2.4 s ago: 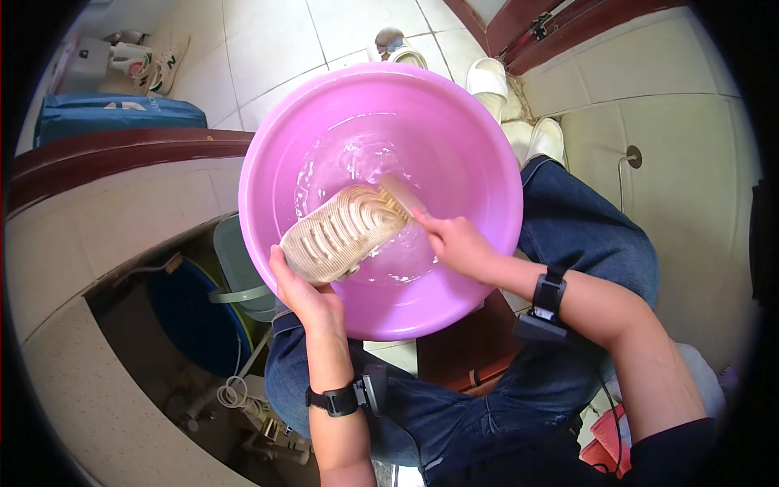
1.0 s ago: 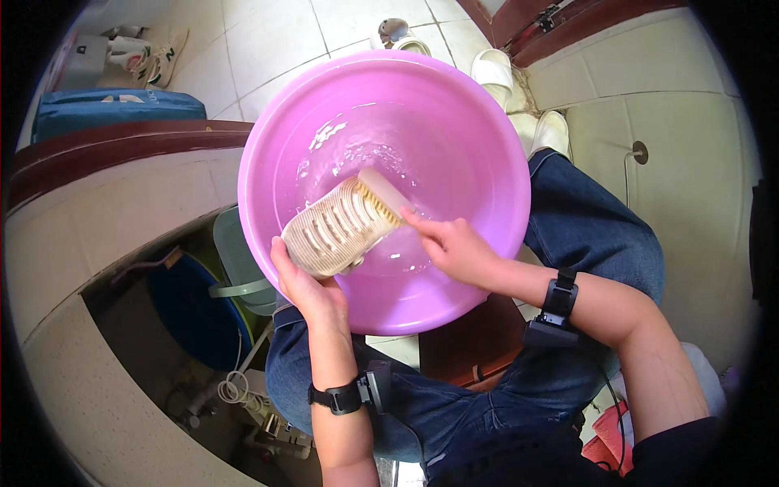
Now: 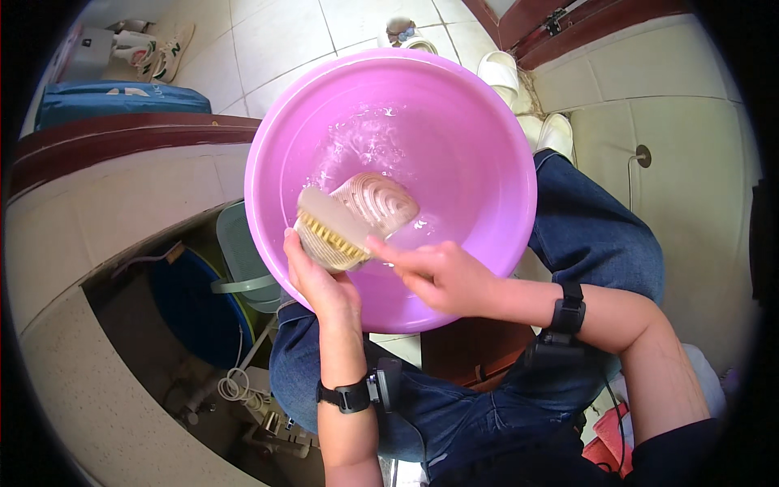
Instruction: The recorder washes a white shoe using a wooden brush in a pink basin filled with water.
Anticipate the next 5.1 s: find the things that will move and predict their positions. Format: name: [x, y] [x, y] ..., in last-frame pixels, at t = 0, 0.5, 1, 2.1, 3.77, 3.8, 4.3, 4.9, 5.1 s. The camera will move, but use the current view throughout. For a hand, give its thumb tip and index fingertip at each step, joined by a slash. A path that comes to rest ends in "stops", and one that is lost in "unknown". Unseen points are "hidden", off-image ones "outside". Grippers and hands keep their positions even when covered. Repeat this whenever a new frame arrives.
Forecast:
white clog shoe: [359, 217] [358, 220] [357, 216] [354, 226] [421, 185] [425, 184] [449, 172] [428, 132] [405, 149]
wooden scrub brush: [344, 228] [349, 233] [338, 233] [384, 226] [475, 168] [478, 168] [488, 141] [495, 116] [476, 122]
left hand: [285, 233]/[301, 218] [285, 235]/[303, 222] [282, 228]/[303, 217] [294, 229]/[315, 211] [431, 280]/[441, 273] [432, 279]/[442, 272] [440, 275]/[455, 268] [451, 256]/[458, 223] [452, 257]/[459, 218]
right hand: [407, 274]/[374, 240] [411, 280]/[381, 245] [403, 275]/[370, 244] [414, 252]/[398, 225] [455, 235]/[478, 206] [455, 232]/[478, 204] [479, 207]/[489, 191] [489, 196]/[505, 175] [482, 193]/[497, 178]

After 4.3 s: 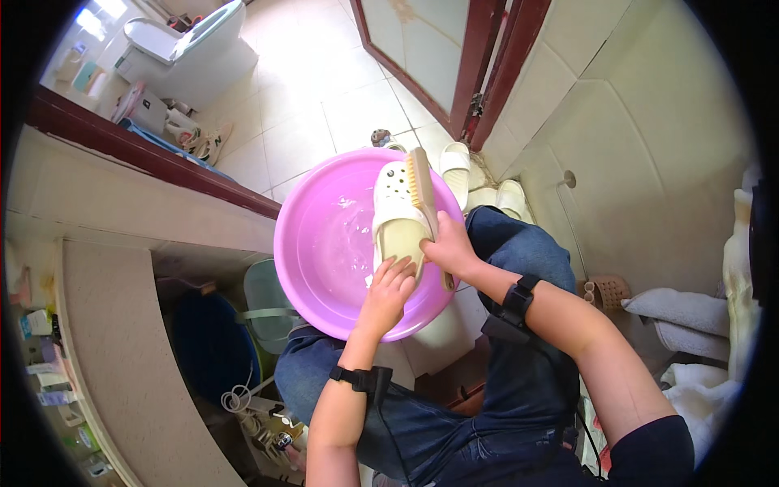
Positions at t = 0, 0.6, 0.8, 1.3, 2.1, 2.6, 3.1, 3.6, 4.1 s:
white clog shoe: [399, 217] [380, 191] [367, 202] [366, 201] [355, 219] [365, 205] [371, 197] [399, 200] [423, 105]
wooden scrub brush: [424, 195] [414, 173] [403, 178] [407, 171] [409, 176] [416, 165] [413, 159] [406, 162] [446, 82]
left hand: [402, 290]/[411, 281] [410, 277]/[409, 250] [411, 278]/[410, 246] [410, 278]/[410, 251] [411, 274]/[414, 251] [412, 275]/[415, 260] [415, 279]/[420, 267] [403, 276]/[408, 264] [401, 317]/[401, 295]
right hand: [424, 239]/[432, 229] [420, 222]/[428, 208] [414, 220]/[422, 209] [414, 222]/[420, 208] [407, 223]/[419, 198] [409, 214]/[421, 195] [411, 210]/[427, 200] [430, 211]/[434, 201] [446, 118]/[455, 112]

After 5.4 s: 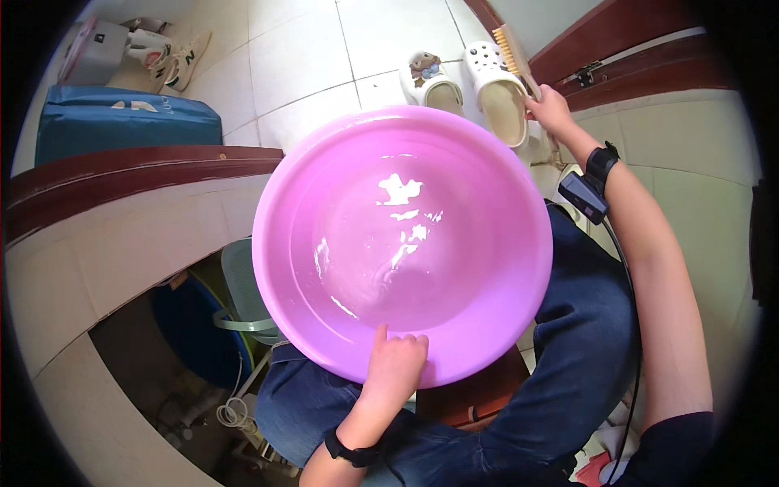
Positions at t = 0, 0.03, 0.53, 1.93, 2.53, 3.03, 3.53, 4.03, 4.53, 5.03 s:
wooden scrub brush: [519, 63] [518, 64] [529, 91] [511, 136] hidden hidden hidden hidden hidden hidden
pink plastic basin: [402, 246] [403, 246] [398, 251] [404, 280] hidden hidden hidden hidden hidden hidden
left hand: [422, 360]/[413, 350] [422, 359]/[412, 350] [419, 350]/[407, 338] [321, 329]/[312, 330] outside unknown
right hand: [522, 99]/[533, 100] [521, 95]/[535, 98] [536, 113]/[545, 123] [529, 183]/[523, 175] unknown

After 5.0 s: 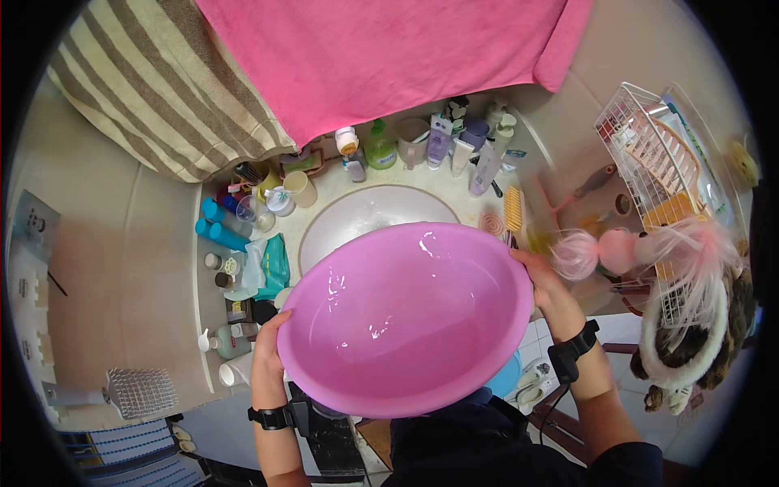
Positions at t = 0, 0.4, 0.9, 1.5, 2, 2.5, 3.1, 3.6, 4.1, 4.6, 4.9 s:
wooden scrub brush: [515, 215] [515, 208] [525, 192] [519, 183] [455, 193] [325, 273] [287, 350] [350, 332] [474, 287] [399, 196] [363, 206]
pink plastic basin: [405, 319] [402, 314] [412, 302] [415, 272] [421, 259] [455, 231] [435, 233] [459, 246] [390, 268] [379, 274] [376, 277]
left hand: [288, 312]/[301, 309] [288, 299]/[302, 298] [308, 294]/[319, 293] [310, 299]/[325, 301] [343, 321]/[361, 313] [393, 335]/[399, 317] [404, 351]/[417, 340] [401, 342]/[414, 328] [335, 350]/[324, 329] [337, 351]/[320, 334] [341, 361]/[322, 345]
right hand: [512, 252]/[499, 257] [509, 237]/[496, 239] [517, 220]/[504, 224] [499, 213]/[490, 213] [421, 258]/[437, 246] [377, 331]/[391, 300] [374, 391]/[369, 348] [414, 376]/[425, 342] [486, 327]/[483, 322] [431, 216]/[430, 200] [387, 199]/[385, 192]

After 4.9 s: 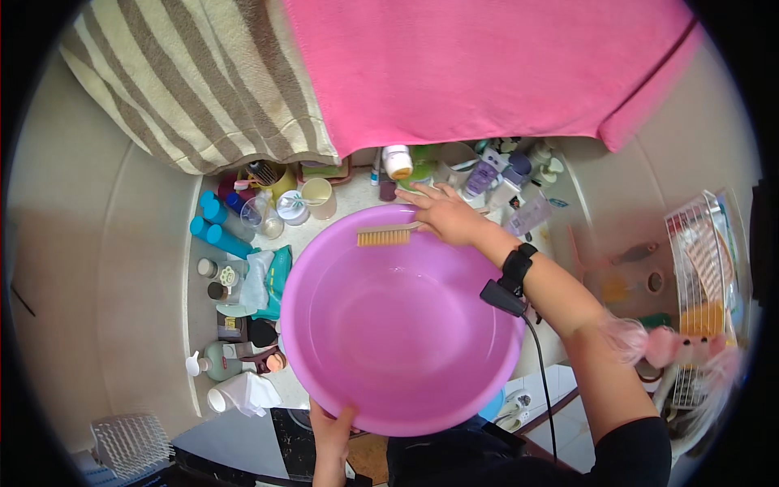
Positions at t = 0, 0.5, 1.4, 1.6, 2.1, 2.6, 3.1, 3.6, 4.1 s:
wooden scrub brush: [392, 233] [374, 218] [413, 251] [393, 230] [372, 216] [429, 254] [462, 283] [476, 293] [519, 346]
pink plastic basin: [402, 319] [398, 308] [402, 296] [402, 295] [398, 296] [399, 291] stops
left hand: [351, 403]/[329, 382] [360, 398]/[336, 379] [355, 369]/[337, 355] [356, 365]/[339, 352] [358, 368]/[341, 354] [360, 365]/[343, 350] [361, 360]/[347, 347] [363, 398]/[358, 382] [296, 440]/[297, 436]
right hand: [421, 229]/[419, 221] [404, 213]/[406, 209] [443, 256]/[446, 253] [419, 235]/[423, 232] [398, 222]/[397, 215] [461, 261]/[461, 254] [487, 299]/[492, 294] [502, 316]/[504, 308] [516, 369]/[522, 357]

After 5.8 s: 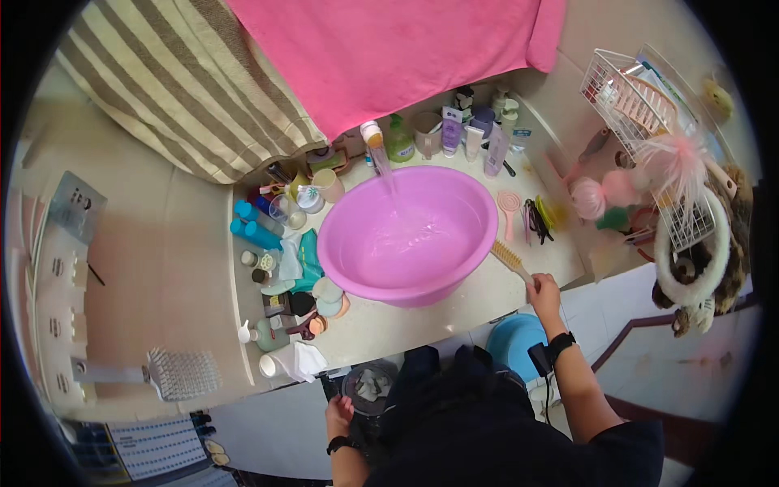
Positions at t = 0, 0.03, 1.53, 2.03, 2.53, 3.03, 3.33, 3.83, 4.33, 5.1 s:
left hand: [333, 398]/[338, 396] [333, 392]/[338, 390] [365, 390]/[368, 388] stops
right hand: [527, 284]/[532, 277] [528, 284]/[533, 277] [511, 278]/[512, 275] stops

